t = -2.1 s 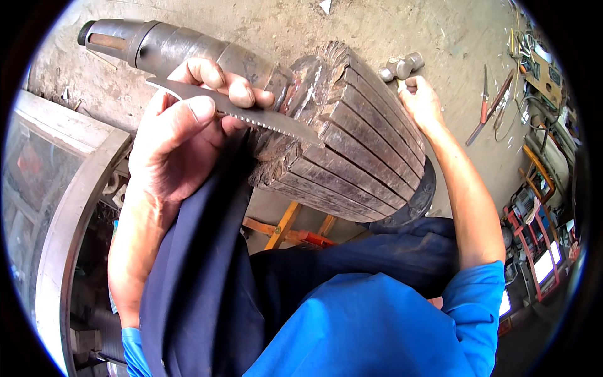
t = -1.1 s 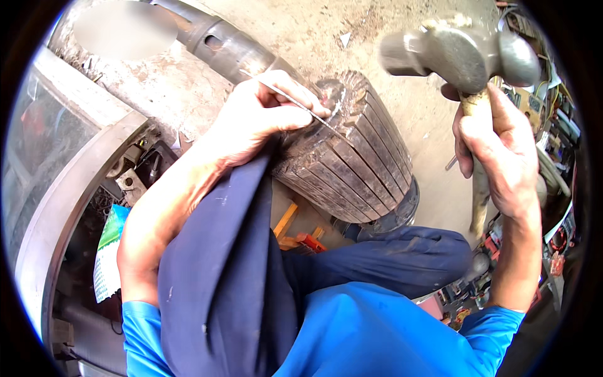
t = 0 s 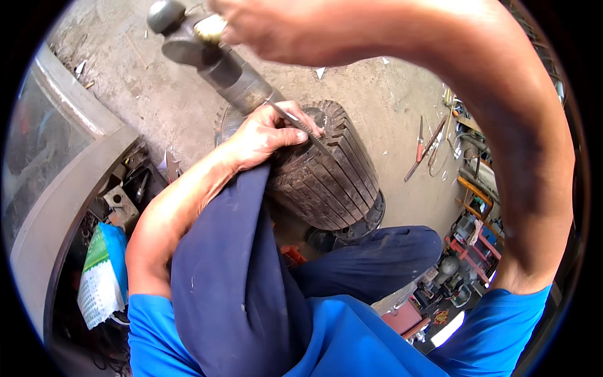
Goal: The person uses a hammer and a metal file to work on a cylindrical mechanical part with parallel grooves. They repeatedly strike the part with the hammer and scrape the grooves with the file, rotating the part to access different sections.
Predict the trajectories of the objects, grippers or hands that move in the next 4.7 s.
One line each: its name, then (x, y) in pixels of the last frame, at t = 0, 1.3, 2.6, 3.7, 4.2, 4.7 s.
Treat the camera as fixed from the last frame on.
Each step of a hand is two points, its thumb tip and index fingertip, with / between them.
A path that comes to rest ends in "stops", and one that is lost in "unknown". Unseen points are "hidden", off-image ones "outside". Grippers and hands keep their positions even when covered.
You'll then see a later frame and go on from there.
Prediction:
ball-peen hammer with wooden handle: (200, 38) (405, 134) (369, 173) (361, 175) stops
flat serrated metal blade (file): (303, 130) (205, 97) (249, 140) (393, 152) (391, 159) (370, 177)
left hand: (306, 138)/(306, 133) (180, 69)/(196, 64) (239, 101)/(233, 83) (400, 172)/(387, 155) (396, 181)/(391, 162) (372, 190)/(374, 175)
right hand: (277, 50)/(264, 40) (390, 160)/(390, 155) (355, 195)/(358, 201) (349, 199)/(352, 197) stops

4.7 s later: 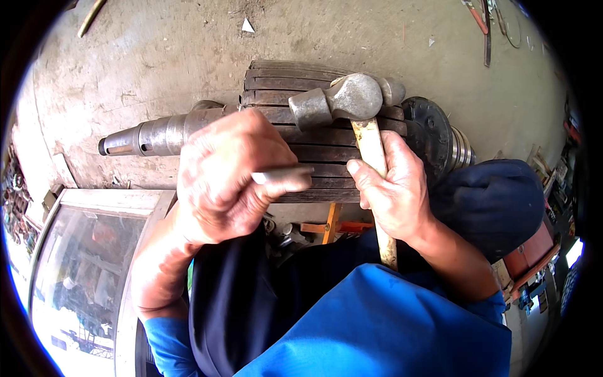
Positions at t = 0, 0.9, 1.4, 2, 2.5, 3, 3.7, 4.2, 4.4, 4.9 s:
ball-peen hammer with wooden handle: (362, 113) (363, 120) (359, 120) (368, 118) (370, 104) (369, 106) (343, 361) (303, 362) (297, 354) (289, 348)
flat serrated metal blade (file): (285, 175) (206, 184) (276, 207) (206, 243) (207, 240) (264, 235) (278, 224) (276, 221) (274, 224) (266, 222)
left hand: (308, 188)/(293, 167) (257, 203)/(233, 163) (277, 199)/(278, 176) (208, 248)/(193, 236) (209, 252)/(199, 214) (270, 249)/(262, 225) (280, 240)/(278, 227) (278, 233)/(278, 218) (277, 235)/(273, 221) (275, 228)/(264, 212)
right hand: (348, 166)/(365, 154) (347, 171)/(362, 156) (346, 166)/(363, 155) (355, 165)/(362, 146) (353, 155)/(360, 139) (353, 155)/(358, 137) (348, 346)/(348, 326) (323, 347)/(320, 338) (323, 345)/(315, 336) (324, 334)/(314, 322)

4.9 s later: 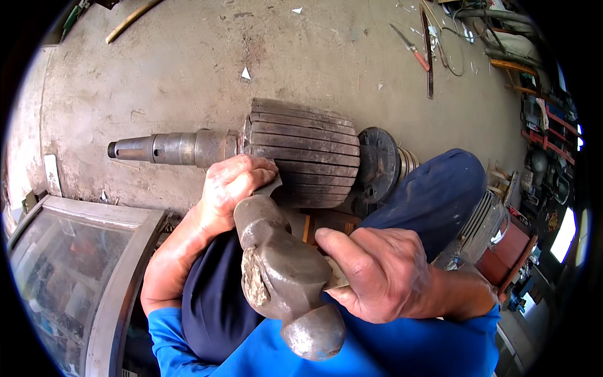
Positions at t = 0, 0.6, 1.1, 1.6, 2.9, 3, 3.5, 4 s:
ball-peen hammer with wooden handle: (297, 275) (287, 225) (354, 175) (354, 189) (261, 289) (270, 243) (269, 251) (283, 241)
flat serrated metal blade (file): (271, 185) (253, 179) (239, 175) (249, 195) (254, 175) (264, 171) (263, 171) (273, 173)
left hand: (276, 193)/(272, 173) (272, 186)/(271, 167) (245, 179)/(240, 167) (253, 203)/(247, 183) (259, 186)/(262, 165) (258, 186)/(262, 165) (254, 191)/(260, 165) (265, 190)/(273, 167)
right hand: (323, 266)/(317, 222) (317, 246)/(315, 192) (348, 215)/(349, 177) (347, 223)/(348, 190) (315, 278)/(307, 230) (314, 269)/(307, 222) (318, 267)/(316, 207) (329, 258)/(333, 193)

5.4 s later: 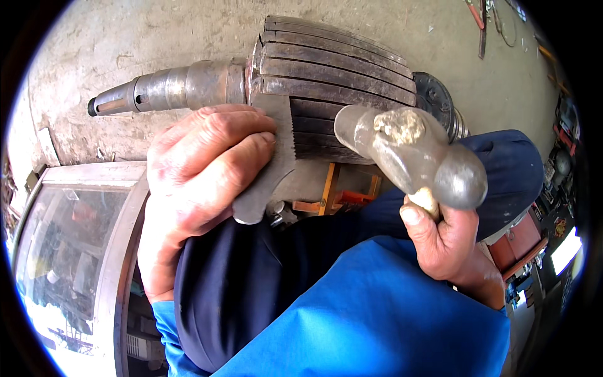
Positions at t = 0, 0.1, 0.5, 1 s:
ball-peen hammer with wooden handle: (413, 162) (421, 187) (304, 343) (287, 331)
flat serrated metal blade (file): (275, 160) (280, 162) (288, 149) (281, 141)
left hand: (279, 169)/(272, 137) (276, 167)/(270, 141) (264, 163)/(275, 137) (268, 161)/(284, 128)
right hand: (398, 215)/(403, 169) (391, 235)/(401, 183) (356, 307)/(343, 289) (344, 302)/(361, 265)

